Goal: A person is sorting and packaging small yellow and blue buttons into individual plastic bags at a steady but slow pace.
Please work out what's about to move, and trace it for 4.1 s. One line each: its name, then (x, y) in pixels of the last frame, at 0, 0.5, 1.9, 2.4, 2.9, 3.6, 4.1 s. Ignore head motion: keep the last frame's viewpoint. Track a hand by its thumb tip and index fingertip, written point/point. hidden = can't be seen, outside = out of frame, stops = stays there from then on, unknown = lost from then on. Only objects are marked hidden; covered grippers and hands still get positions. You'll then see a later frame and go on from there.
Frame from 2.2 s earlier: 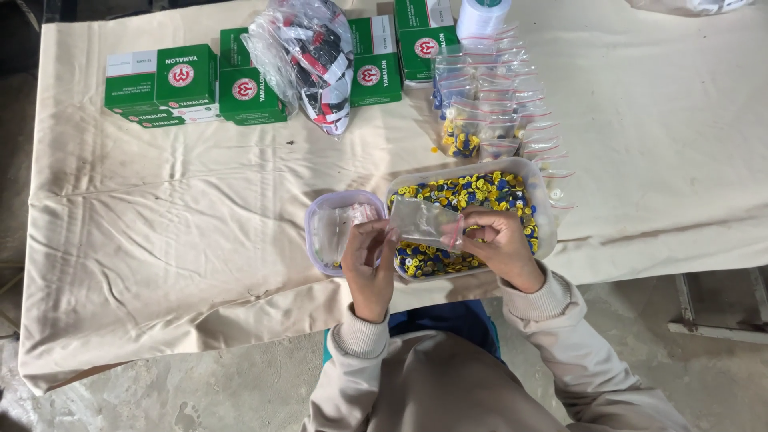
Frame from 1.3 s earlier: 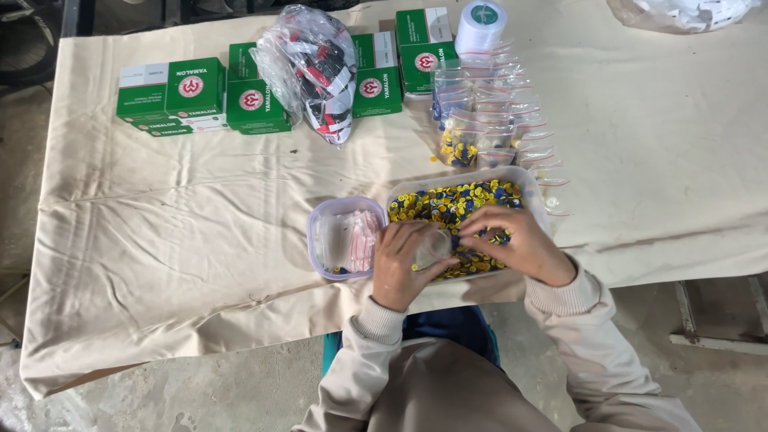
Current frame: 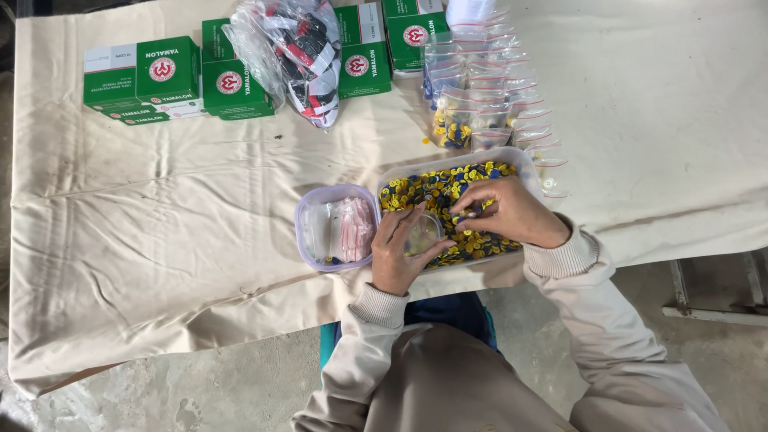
right hand: (456, 227)/(450, 212) (434, 227)/(428, 209) (435, 250)/(439, 238) (445, 211)/(439, 205) (428, 221)/(425, 208) (451, 226)/(453, 221) (442, 257)/(437, 241)

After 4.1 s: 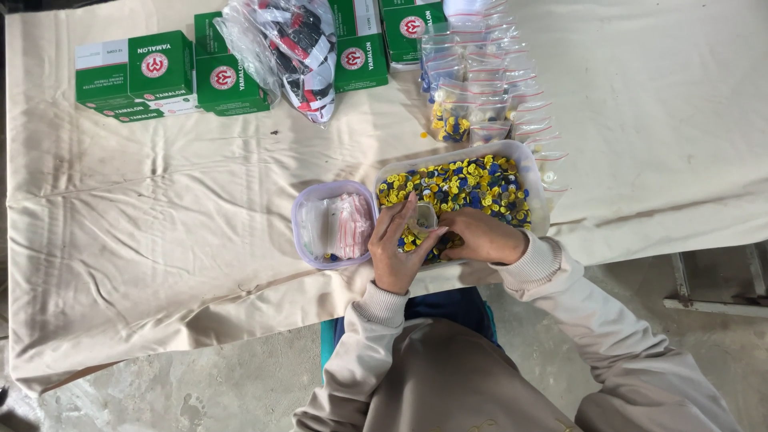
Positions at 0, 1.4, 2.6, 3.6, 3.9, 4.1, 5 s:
small clear zip bag: (421, 218) (420, 224) (426, 222) (426, 222) (430, 221) (429, 225) (439, 186)
left hand: (441, 225)/(412, 191) (441, 225)/(417, 200) (447, 228)/(420, 198) (446, 225)/(420, 198) (448, 226)/(421, 194) (441, 229)/(424, 194) (464, 216)/(431, 156)
right hand: (440, 253)/(436, 237) (428, 212)/(421, 203) (444, 217)/(438, 211) (447, 209)/(444, 199) (445, 207)/(447, 205) (434, 235)/(437, 205) (453, 162)/(447, 162)

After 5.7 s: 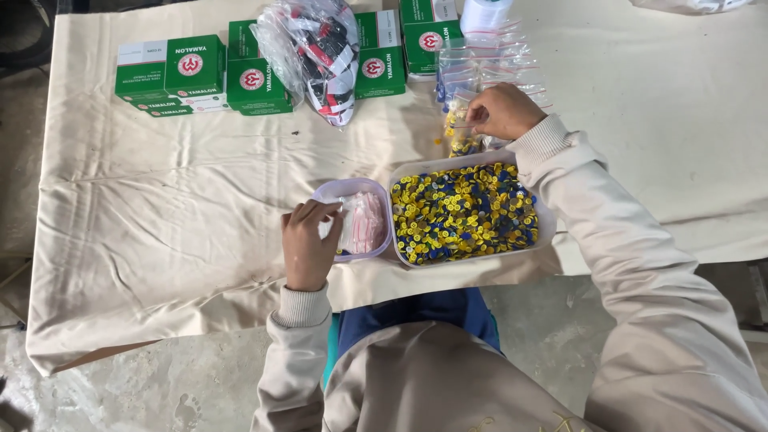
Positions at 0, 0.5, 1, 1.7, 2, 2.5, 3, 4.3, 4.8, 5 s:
small clear zip bag: hidden hidden (353, 217) (384, 209) (392, 208) (422, 215) (439, 213) stops
left hand: (342, 212)/(342, 208) (358, 232)/(347, 228) (366, 224)/(354, 227) (396, 219)/(392, 210) (413, 215)/(404, 204) (441, 220)/(427, 211) (411, 214)/(414, 191) (454, 219)/(436, 193) stops
right hand: (473, 131)/(471, 125) (466, 187)/(460, 183) (446, 229)/(440, 226) (409, 225)/(401, 214) (415, 228)/(415, 207) (439, 211)/(435, 207) (457, 217)/(459, 202) (464, 233)/(456, 224) (474, 201)/(467, 188) (459, 199)/(450, 190)

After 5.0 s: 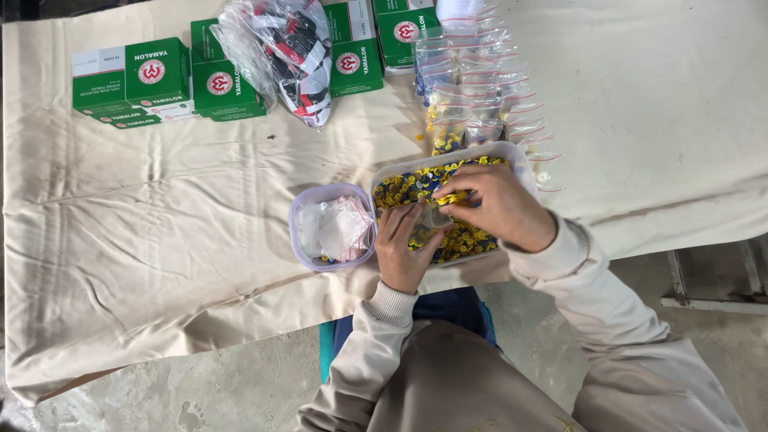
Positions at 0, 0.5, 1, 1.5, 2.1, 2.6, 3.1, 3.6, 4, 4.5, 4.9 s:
right hand: (446, 205)/(436, 195) (434, 216)/(430, 198) (445, 225)/(439, 208) (433, 249)/(432, 228) (457, 207)/(452, 195) (442, 215)/(436, 201) (454, 192)/(448, 185) (447, 247)/(442, 227) (456, 230)/(447, 218) (454, 211)/(444, 199) (440, 219)/(430, 207)

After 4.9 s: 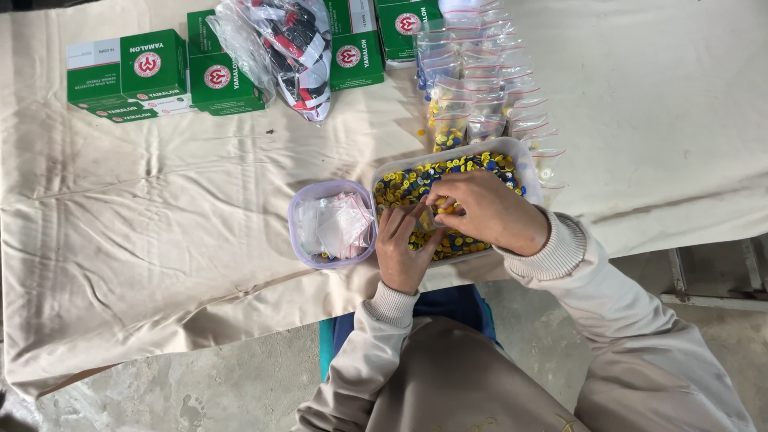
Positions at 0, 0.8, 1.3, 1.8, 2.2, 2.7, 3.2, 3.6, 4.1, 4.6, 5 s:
small clear zip bag: (427, 220) (429, 214) (430, 216) (423, 209) (436, 207) (430, 65) (408, 53) (403, 56) stops
small clear zip bag: hidden hidden hidden hidden hidden hidden hidden hidden (334, 210) (404, 228) (412, 232)
left hand: (443, 222)/(425, 203) (437, 220)/(416, 196) (442, 222)/(420, 196) (445, 211)/(420, 176) (451, 198)/(450, 187) (394, 196)/(373, 161) (319, 205)/(316, 187) (333, 206)/(334, 198) (351, 217)/(351, 218) (399, 236)/(389, 238) (423, 255)/(412, 268)
right hand: (439, 217)/(429, 205) (445, 230)/(449, 228) (443, 215)/(438, 211) (442, 209)/(441, 211) (445, 183)/(437, 186) (440, 54)/(441, 52) (410, 33)/(408, 32) (402, 41)/(400, 26) (399, 124)/(398, 114) (428, 233)/(422, 229) (438, 250)/(434, 254)

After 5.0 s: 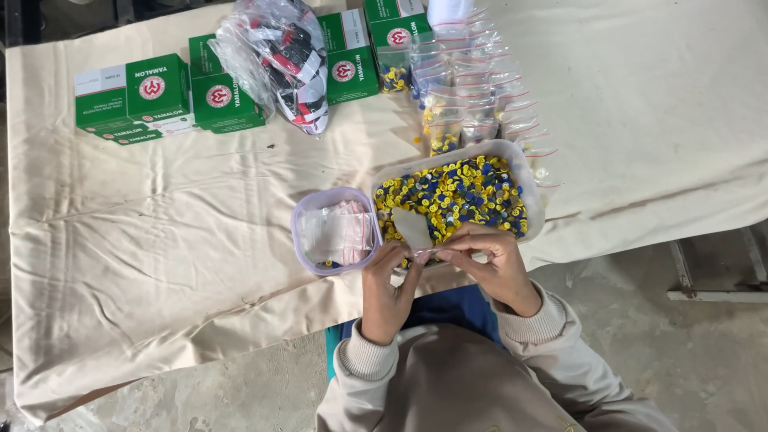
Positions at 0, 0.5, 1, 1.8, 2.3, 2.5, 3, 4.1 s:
small clear zip bag: (413, 232) (424, 254) (420, 260) (422, 250) (412, 225) (412, 221) (424, 221) (426, 216)
left hand: (425, 254)/(415, 266) (425, 261)/(425, 269) (394, 260)/(379, 239) (438, 263)/(423, 227) (430, 232)/(403, 204) (433, 228)/(404, 204) (443, 231)/(414, 205) (447, 214)/(424, 192)
right hand: (439, 248)/(435, 252) (431, 250)/(424, 255) (434, 269)/(435, 254) (433, 260)/(436, 245) (437, 247)/(449, 228) (420, 255)/(422, 231) (441, 242)/(441, 229) (437, 207)/(430, 201)

